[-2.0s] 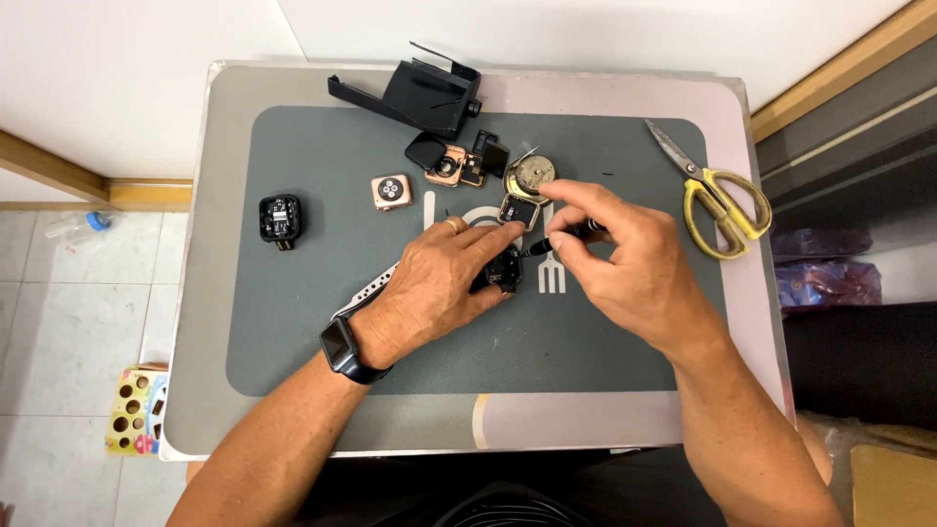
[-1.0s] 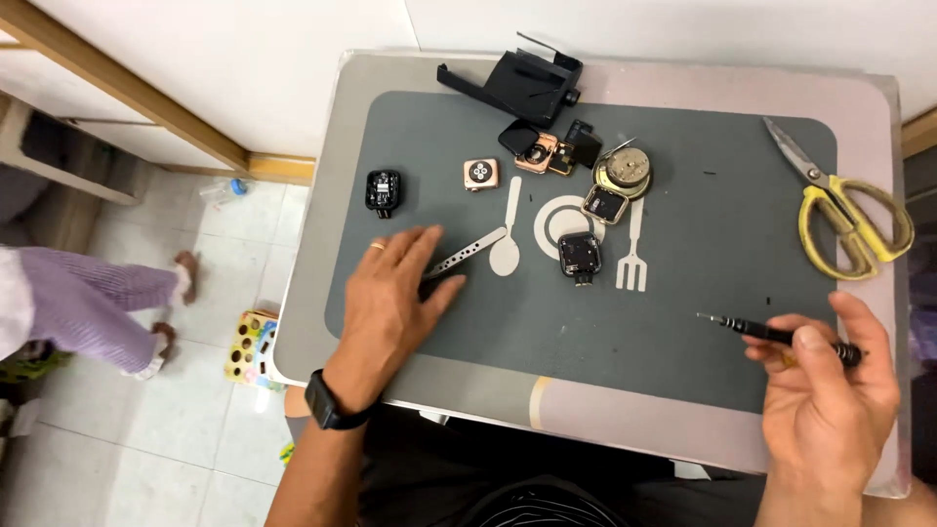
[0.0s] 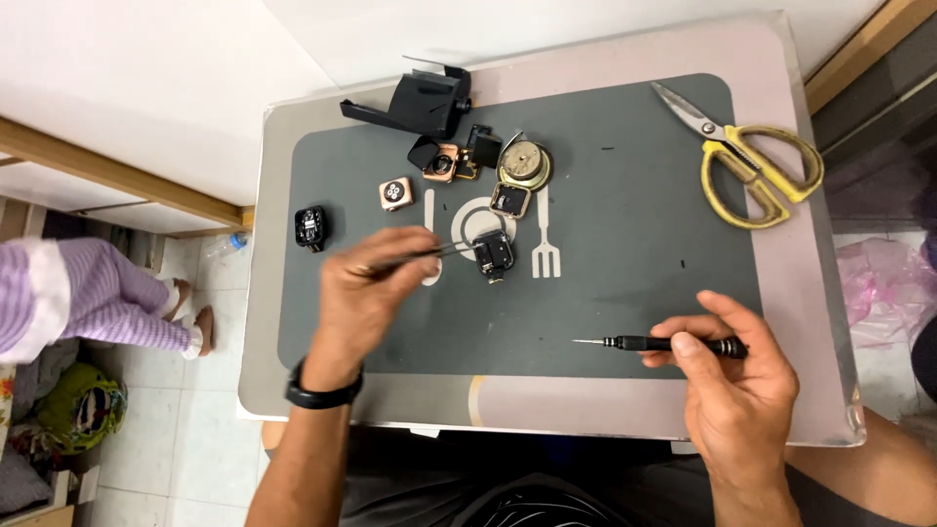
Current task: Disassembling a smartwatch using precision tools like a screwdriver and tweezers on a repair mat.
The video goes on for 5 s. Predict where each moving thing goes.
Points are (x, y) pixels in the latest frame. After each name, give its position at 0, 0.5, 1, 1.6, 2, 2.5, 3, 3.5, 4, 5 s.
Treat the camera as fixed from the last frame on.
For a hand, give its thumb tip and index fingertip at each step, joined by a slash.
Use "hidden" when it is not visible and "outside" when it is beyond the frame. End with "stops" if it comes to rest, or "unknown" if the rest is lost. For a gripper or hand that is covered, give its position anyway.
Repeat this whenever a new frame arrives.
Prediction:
black precision screwdriver: (662, 344) (659, 346) (652, 340) (554, 276) (598, 290) (634, 333) (636, 336) (641, 334) (620, 303) (503, 248)
curved metal tweezers: (416, 256) (437, 264) (450, 261) (438, 275) (407, 238) (470, 174) (482, 160) (380, 176) (407, 258) (381, 297)
left hand: (433, 266)/(430, 245) (460, 267)/(464, 251) (466, 266)/(469, 256) (460, 276)/(459, 263) (441, 235)/(442, 230) (492, 176)/(493, 166) (499, 165)/(500, 155) (412, 177)/(397, 216) (437, 261)/(420, 241) (497, 280)/(490, 224)
right hand: (681, 340)/(702, 297) (678, 343)/(697, 301) (669, 336)/(687, 298) (558, 276)/(559, 243) (606, 293)/(619, 260) (650, 338)/(665, 305) (650, 342)/(666, 308) (659, 338)/(678, 303) (618, 298)/(611, 251) (507, 216)/(490, 202)

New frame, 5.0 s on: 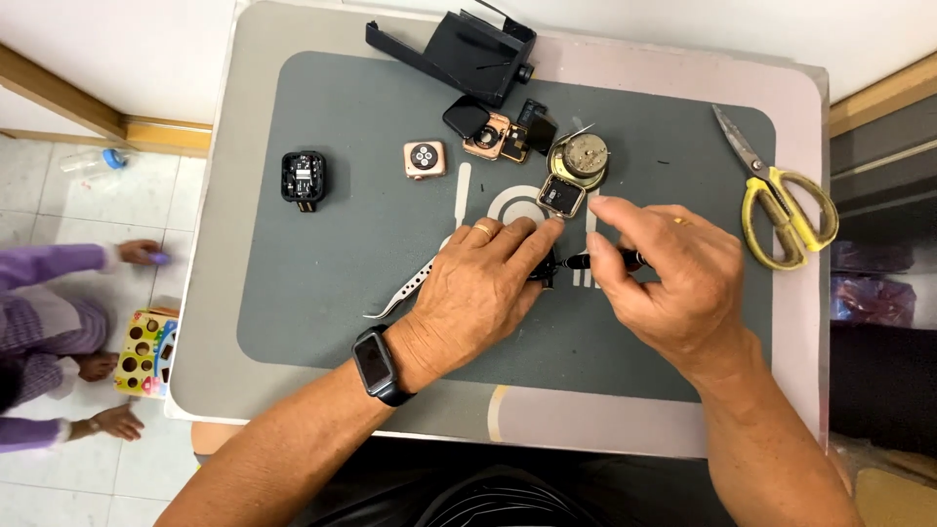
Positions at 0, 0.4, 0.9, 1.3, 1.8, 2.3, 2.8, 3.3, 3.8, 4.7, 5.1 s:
black precision screwdriver: (597, 261) (582, 267) (588, 262) (571, 241) (587, 257) (579, 256) hidden hidden hidden hidden hidden
left hand: (537, 283)/(557, 223) (534, 271)/(556, 221) (530, 266)/(545, 227) (533, 289)/(536, 222) (532, 289)/(535, 221) (534, 290)/(543, 223) stops
right hand: (603, 223)/(599, 206) (594, 236)/(572, 221) (594, 252)/(571, 215) (566, 253)/(556, 234) (586, 258)/(569, 238) (596, 254)/(582, 252) (590, 252)/(594, 259) (588, 268)/(550, 260) (588, 247)/(570, 231) (602, 260)/(558, 232) (579, 267)/(557, 231)

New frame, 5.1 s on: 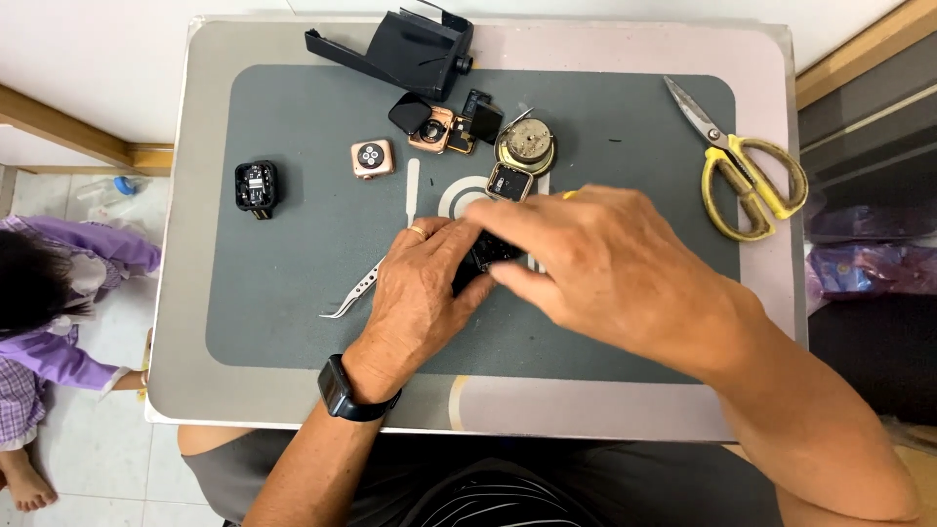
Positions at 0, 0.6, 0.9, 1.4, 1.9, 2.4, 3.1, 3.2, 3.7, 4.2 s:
right hand: (507, 251)/(478, 217) (520, 243)/(494, 221) (525, 245)/(534, 252) (536, 242)/(522, 246) (522, 259)/(477, 222) (528, 238)/(503, 225) (539, 253)/(489, 238) (530, 250)/(488, 237) (525, 255)/(468, 204) (524, 247)/(497, 215)

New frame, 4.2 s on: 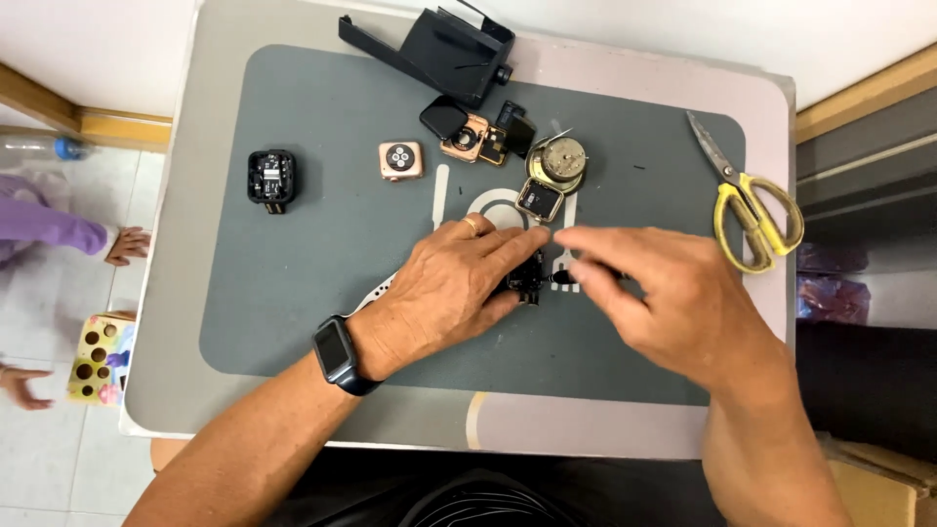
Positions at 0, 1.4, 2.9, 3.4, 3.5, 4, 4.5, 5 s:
opened black smartwatch body: (526, 275) (522, 274) (503, 277) stops
left hand: (512, 295)/(544, 232) (511, 296)/(533, 238) (515, 282)/(544, 225) (519, 284)/(541, 228) (514, 282)/(541, 228) (529, 283)/(544, 234) stops
right hand: (577, 270)/(555, 236) (575, 273)/(537, 243) (575, 274)/(585, 291) (583, 270)/(554, 271) (577, 265)/(572, 272) (580, 273)/(545, 267) (589, 272)/(550, 267) (580, 271)/(552, 237)

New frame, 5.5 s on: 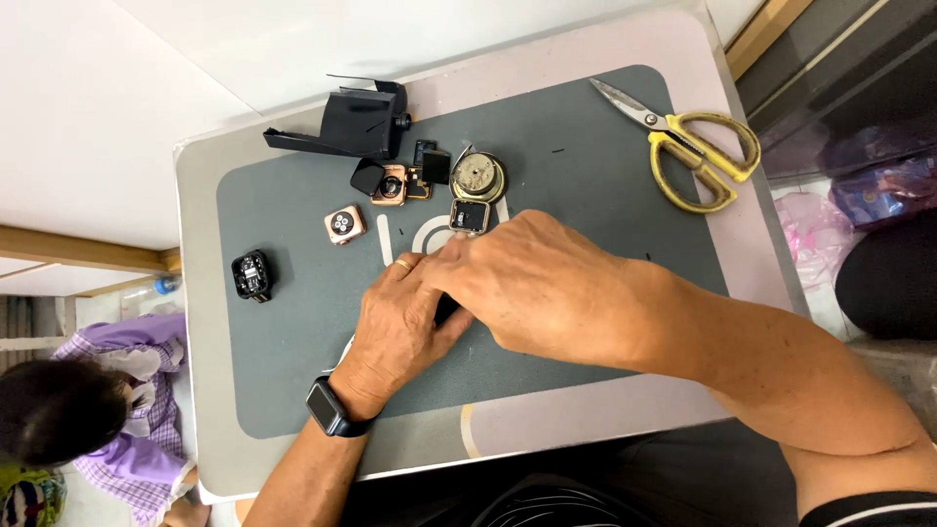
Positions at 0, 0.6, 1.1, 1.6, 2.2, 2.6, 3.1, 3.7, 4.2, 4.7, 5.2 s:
black precision screwdriver: hidden (474, 272) (478, 285) (488, 277) (470, 294) (475, 289) (485, 284) (479, 288) (476, 291) (469, 301) (514, 309)
opened black smartwatch body: (447, 307) (463, 292) (464, 289) (466, 286) (466, 290) (465, 289) (465, 286) (465, 287) stops
right hand: (499, 284)/(458, 283) (458, 262)/(441, 255) (485, 279)/(429, 255) (485, 279)/(440, 254) (489, 288)/(440, 284) (488, 282)/(432, 267) (487, 287)/(448, 261) (482, 293)/(440, 267) (477, 300)/(446, 277) (478, 307)/(448, 288) (485, 297)/(441, 294)

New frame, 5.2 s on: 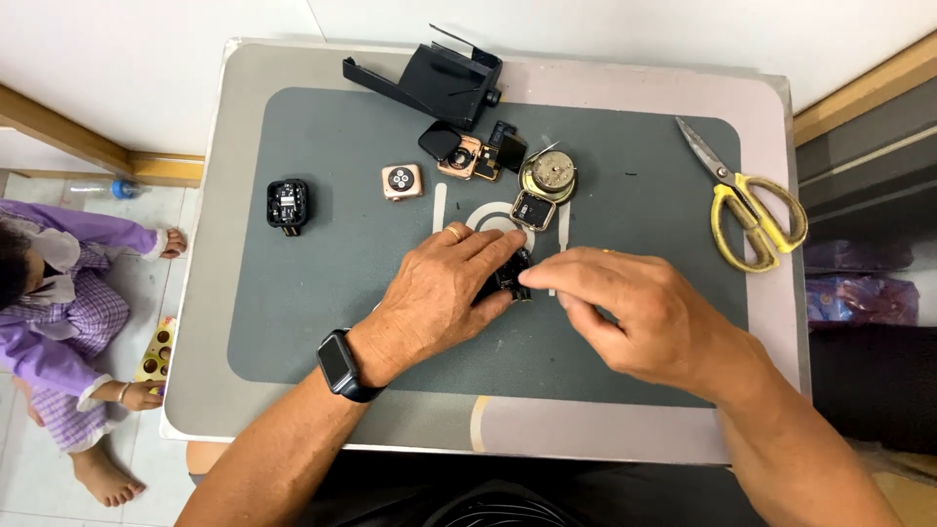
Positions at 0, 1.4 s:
black precision screwdriver: (597, 307) (543, 270)
right hand: (563, 289)/(528, 274) (560, 269)/(506, 237)

